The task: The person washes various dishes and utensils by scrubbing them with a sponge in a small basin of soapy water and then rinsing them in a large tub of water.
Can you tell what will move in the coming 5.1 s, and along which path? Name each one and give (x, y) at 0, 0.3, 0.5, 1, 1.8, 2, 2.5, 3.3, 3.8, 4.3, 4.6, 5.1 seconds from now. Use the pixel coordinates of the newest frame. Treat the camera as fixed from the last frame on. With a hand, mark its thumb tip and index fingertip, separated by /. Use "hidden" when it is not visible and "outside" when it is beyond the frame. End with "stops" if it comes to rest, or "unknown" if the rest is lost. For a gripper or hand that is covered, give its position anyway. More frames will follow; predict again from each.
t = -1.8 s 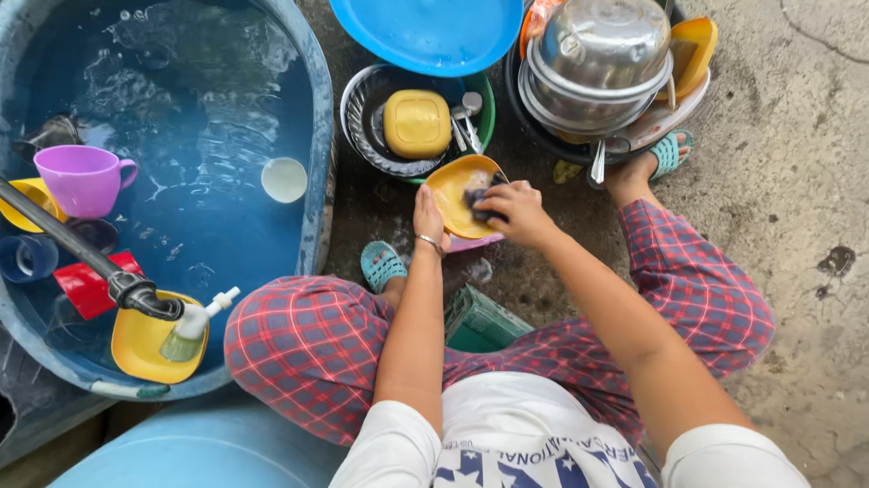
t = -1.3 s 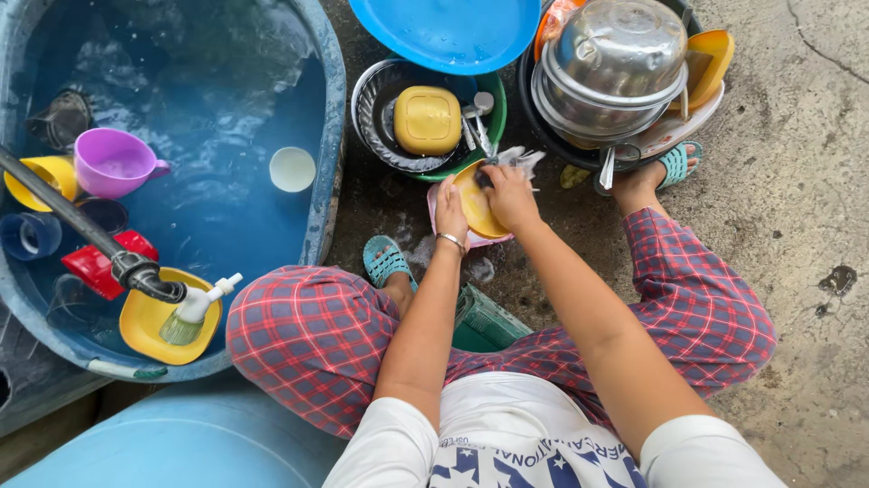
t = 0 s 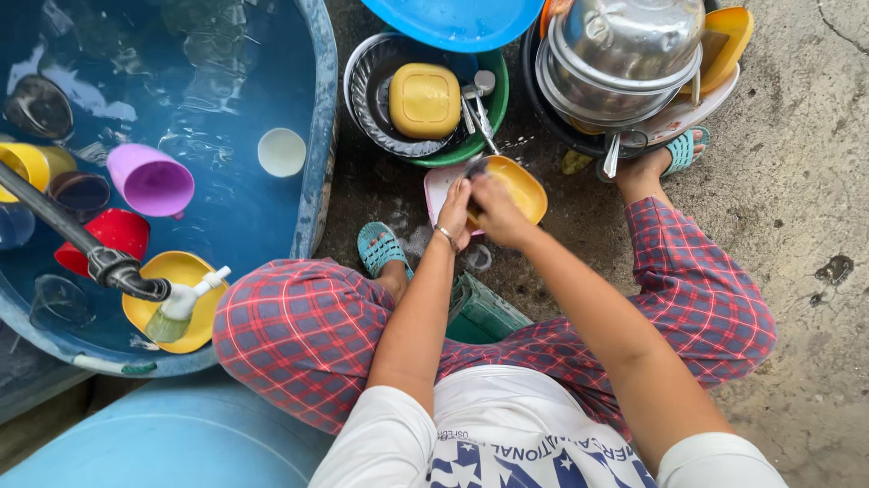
yellow square plastic dish: (511, 192) (489, 196) (507, 196) (517, 197) (501, 175) (505, 173) (314, 45) (228, 114) stops
yellow square plastic dish: (425, 102) (425, 102) (425, 102) (425, 102) (425, 102) (425, 102) (425, 102) (425, 102) (455, 108) (419, 93) (396, 116) (412, 174)
dark scrubbing sponge: (477, 172) (502, 174) (474, 188) (479, 187) (555, 158) (496, 187) (549, 200) (482, 225) (479, 220) (476, 215) (474, 216) (482, 217)
left hand: (464, 178)/(468, 166) (456, 180)/(465, 171) (458, 182)/(465, 172) (464, 178)/(477, 170) (474, 176)/(474, 167) (486, 180)/(485, 170) (340, 94)/(325, 92) (420, 126)/(380, 130) (447, 137)/(411, 150) (412, 140)/(397, 140) (401, 155)/(383, 152) (429, 199)/(413, 195)
right hand: (489, 207)/(475, 179) (507, 204)/(496, 181) (480, 215)/(475, 191) (493, 215)/(483, 193) (532, 167)/(549, 155) (490, 208)/(495, 181) (542, 167)/(540, 160) (482, 223)/(486, 214) (467, 240)/(455, 232) (462, 227)/(464, 223) (458, 197)/(457, 193) (471, 182)/(472, 191)

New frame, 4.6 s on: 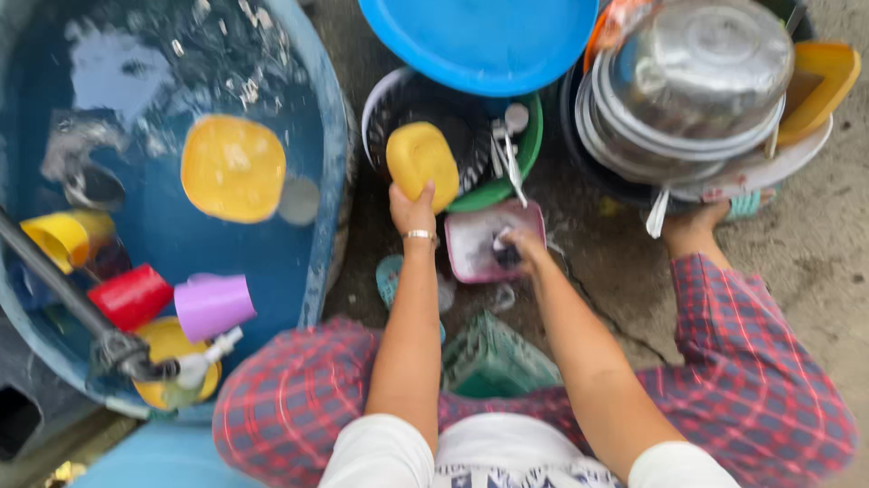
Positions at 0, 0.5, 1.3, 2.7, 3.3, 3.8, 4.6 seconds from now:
yellow square plastic dish: (422, 165) (435, 243) (426, 239) (484, 242) (511, 311) (497, 230) (489, 249)
dark scrubbing sponge: (505, 249) (514, 256) (518, 249) (523, 188) (508, 267) (524, 221) (534, 246)
left hand: (429, 181)/(410, 175) (456, 236)/(439, 231) (456, 226)/(441, 221) (501, 243)/(491, 213) (522, 264)/(526, 234) (513, 231)/(500, 216) (473, 224)/(461, 203)
right hand: (490, 227)/(489, 222) (505, 219)/(506, 225) (505, 214)/(506, 216) (518, 202)/(519, 184) (500, 261)/(507, 251) (524, 222)/(525, 212) (533, 236)/(542, 224)

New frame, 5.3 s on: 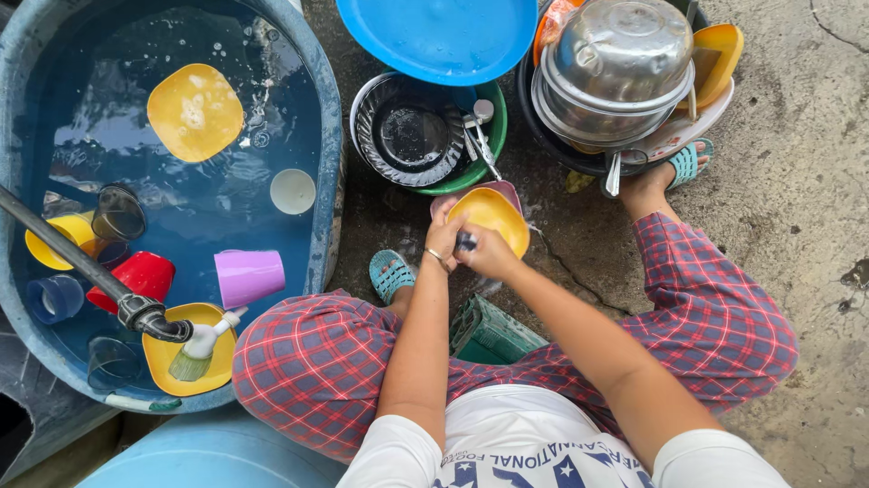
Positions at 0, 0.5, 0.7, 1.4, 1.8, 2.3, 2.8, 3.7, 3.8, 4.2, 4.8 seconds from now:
yellow square plastic dish: (489, 224) (470, 221) (487, 226) (473, 227) (463, 216) (476, 219) (476, 204) (480, 206) (481, 203) (275, 89) (253, 129)
dark scrubbing sponge: (466, 240) (467, 246) (457, 230) (494, 253) (470, 251) (489, 197) (457, 226) (494, 235) (498, 235) (515, 239) (502, 228)
left hand: (459, 210)/(458, 199) (436, 219)/(440, 204) (447, 219)/(454, 208) (440, 208)/(447, 203) (438, 212)/(440, 210) (451, 211)/(455, 200) (442, 200)/(445, 190) (457, 220)/(456, 189) (455, 216)/(456, 185) (294, 139)/(268, 105) (397, 184)/(366, 179)
right hand: (456, 251)/(455, 235) (479, 250)/(470, 237) (458, 240)/(452, 224) (498, 262)/(487, 250) (472, 261)/(464, 248) (486, 219)/(486, 207) (468, 233)/(463, 216) (469, 238)/(470, 229) (460, 245)/(454, 235) (503, 228)/(498, 225) (487, 241)/(495, 221)

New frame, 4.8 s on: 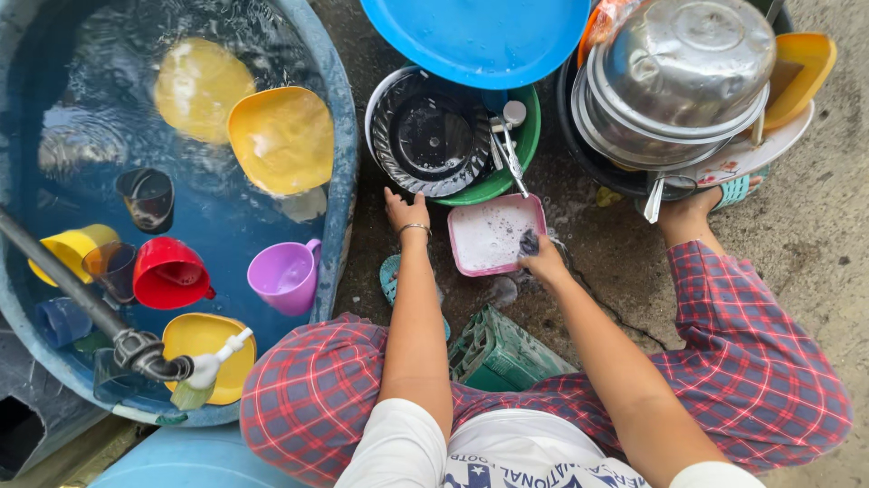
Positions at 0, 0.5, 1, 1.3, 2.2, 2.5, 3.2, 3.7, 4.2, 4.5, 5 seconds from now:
dark scrubbing sponge: (530, 244) (503, 240) (509, 246) (512, 249) (478, 162) (463, 182) (494, 189) (503, 171) (521, 200) (544, 192) (506, 232)
black plate with fluted rim: (430, 137) (430, 137) (457, 121) (475, 112) (509, 195) (503, 235) (542, 260) (517, 195) (470, 181) (496, 216) (514, 216)
left hand: (420, 187)/(387, 179) (424, 196)/(415, 200) (437, 170)/(434, 176) (467, 154)/(464, 166) (460, 191)/(444, 165) (471, 218)/(457, 183) (519, 231)/(513, 192) (502, 183)/(485, 158) (485, 165)/(470, 142) (483, 169)/(482, 151) (481, 155)/(482, 147)
right hand: (512, 259)/(522, 235) (500, 262)/(489, 239) (512, 256)/(501, 226) (509, 262)/(510, 230) (481, 185)/(493, 144) (476, 197)/(472, 164) (514, 192)/(505, 157) (512, 189)/(524, 161) (532, 211)/(524, 189) (569, 207)/(538, 180) (518, 246)/(504, 201)

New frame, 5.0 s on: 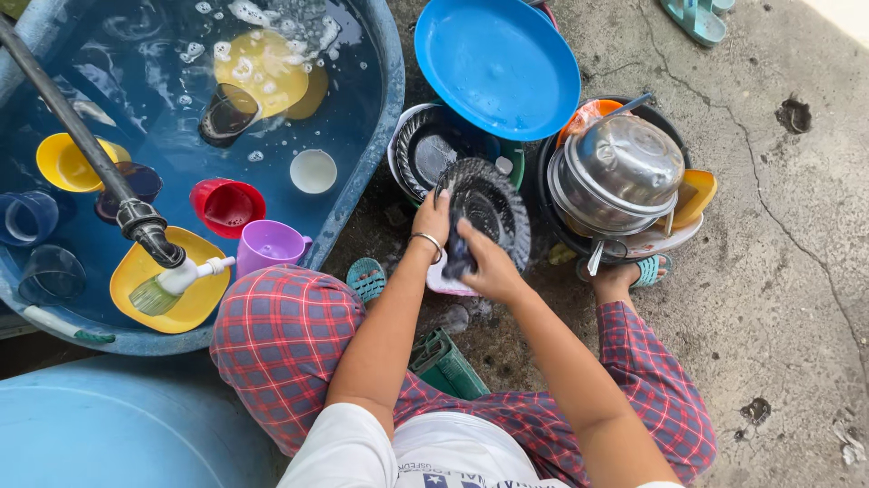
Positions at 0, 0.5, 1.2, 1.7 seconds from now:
dark scrubbing sponge: (463, 247) (617, 213) (499, 204) (499, 206)
black plate with fluted rim: (482, 220) (531, 204) (491, 225) (489, 195)
left hand: (451, 193)/(449, 193) (465, 201)/(467, 195) (481, 208)/(478, 216) (472, 195)/(471, 205)
right hand: (470, 261)/(469, 220) (594, 206)/(604, 201) (506, 207)/(505, 183) (499, 230)/(508, 200)

